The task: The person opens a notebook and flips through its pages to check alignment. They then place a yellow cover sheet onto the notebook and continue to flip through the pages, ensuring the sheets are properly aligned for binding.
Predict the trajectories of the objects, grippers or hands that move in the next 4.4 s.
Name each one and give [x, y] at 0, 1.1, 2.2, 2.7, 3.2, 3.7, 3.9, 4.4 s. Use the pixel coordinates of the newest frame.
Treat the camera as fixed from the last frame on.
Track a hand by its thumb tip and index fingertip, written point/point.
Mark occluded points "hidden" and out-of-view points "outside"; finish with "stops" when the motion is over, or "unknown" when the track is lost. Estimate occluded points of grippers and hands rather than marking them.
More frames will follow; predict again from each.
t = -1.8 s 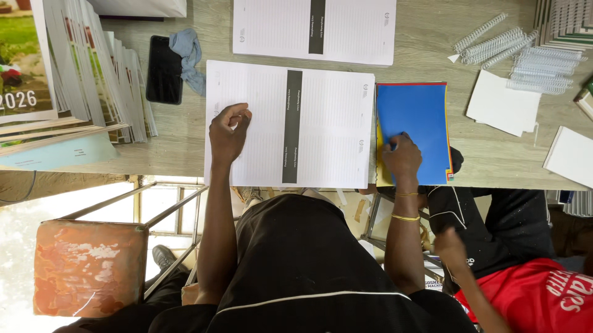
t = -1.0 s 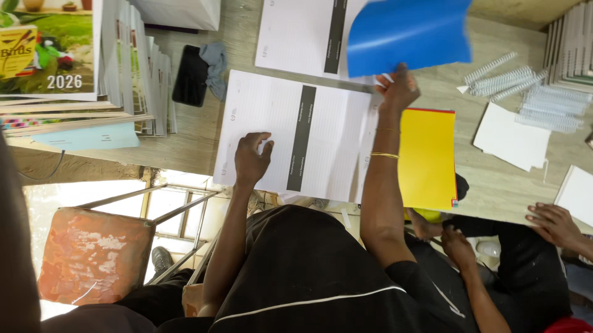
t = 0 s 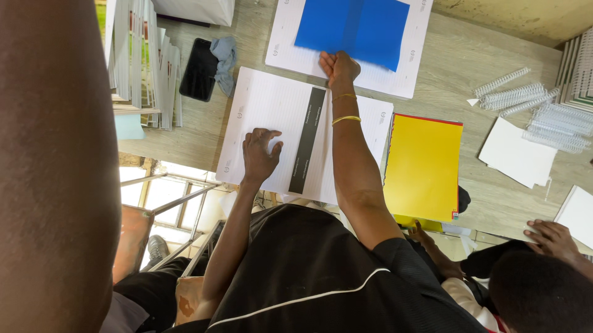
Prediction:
blue cover sheet: [352, 28] [373, 79] stops
left hand: [278, 144]/[279, 134] [350, 186]/[356, 181] [378, 165]/[373, 153] [375, 161]/[367, 137] [370, 162]/[365, 135] [367, 159]/[363, 134] [364, 154]/[345, 114] [360, 150]/[362, 124]
right hand: [336, 55]/[336, 54] [372, 202]/[367, 217] [347, 201]/[352, 208] [348, 206]/[354, 213] stops

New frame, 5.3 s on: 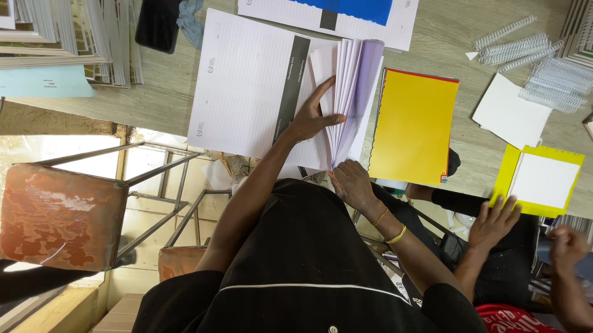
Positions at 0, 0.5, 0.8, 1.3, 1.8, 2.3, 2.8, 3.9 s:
left hand: [345, 118]/[335, 77] [344, 115]/[331, 70] [345, 109]/[345, 77] [350, 122]/[338, 72] [348, 120]/[338, 72] [333, 115]/[334, 68] [333, 118]/[353, 91] [342, 114]/[338, 84]
right hand: [331, 171]/[339, 181] [331, 171]/[339, 181] [329, 172]/[337, 179] [330, 172]/[337, 179] [331, 172]/[338, 179] [355, 161]/[346, 179] [330, 171]/[337, 179] [333, 173]/[341, 180]

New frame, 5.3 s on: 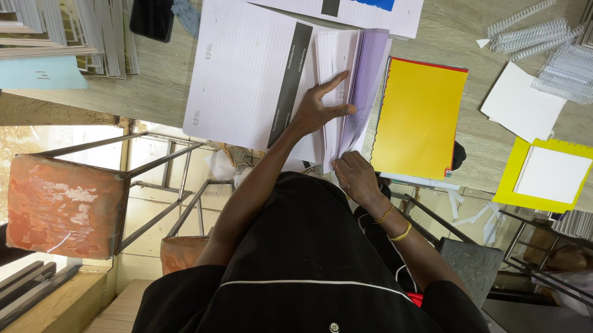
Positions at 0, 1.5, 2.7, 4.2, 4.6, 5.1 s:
left hand: [354, 111]/[347, 71] [347, 107]/[337, 66] [339, 99]/[341, 71] [338, 101]/[327, 62] [346, 105]/[340, 69] [341, 107]/[332, 66]

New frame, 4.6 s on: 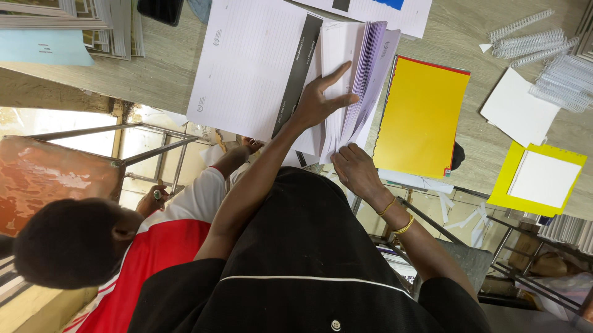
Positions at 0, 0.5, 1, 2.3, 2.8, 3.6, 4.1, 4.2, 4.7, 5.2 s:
left hand: [356, 97]/[351, 61] [351, 98]/[344, 58] [352, 99]/[344, 58] [337, 99]/[353, 79] [353, 96]/[346, 61] [350, 98]/[339, 66] [349, 93]/[351, 63] [354, 101]/[347, 62] [350, 102]/[341, 63] [348, 97]/[339, 60]

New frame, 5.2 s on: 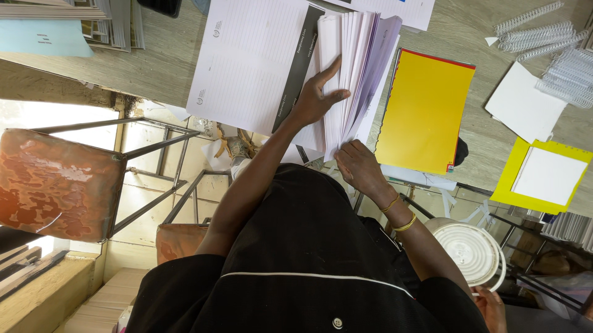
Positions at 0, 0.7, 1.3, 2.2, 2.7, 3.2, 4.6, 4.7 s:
left hand: [350, 91]/[341, 52] [358, 100]/[349, 56] [345, 94]/[342, 54] [348, 85]/[358, 61] [361, 96]/[352, 61] [357, 97]/[350, 63] stops
right hand: [338, 157]/[339, 159] [338, 155]/[339, 161] [351, 151]/[356, 161] [334, 158]/[331, 160] [339, 163]/[335, 164] [339, 164]/[335, 164] [343, 160]/[338, 167] [344, 159]/[338, 166]

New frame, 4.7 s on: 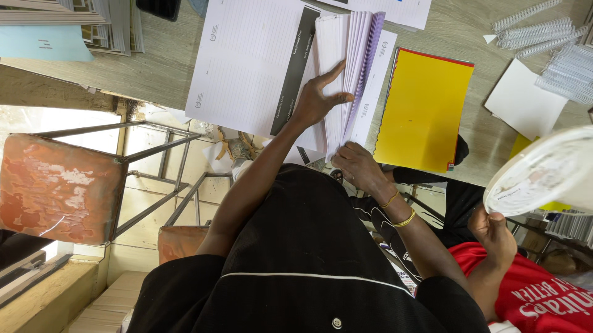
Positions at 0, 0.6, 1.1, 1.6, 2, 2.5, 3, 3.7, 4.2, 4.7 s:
left hand: [354, 97]/[344, 60] [346, 87]/[344, 54] [348, 87]/[350, 60] [357, 95]/[348, 61] stops
right hand: [343, 158]/[337, 166] [359, 144]/[356, 146] [335, 158]/[334, 160] stops

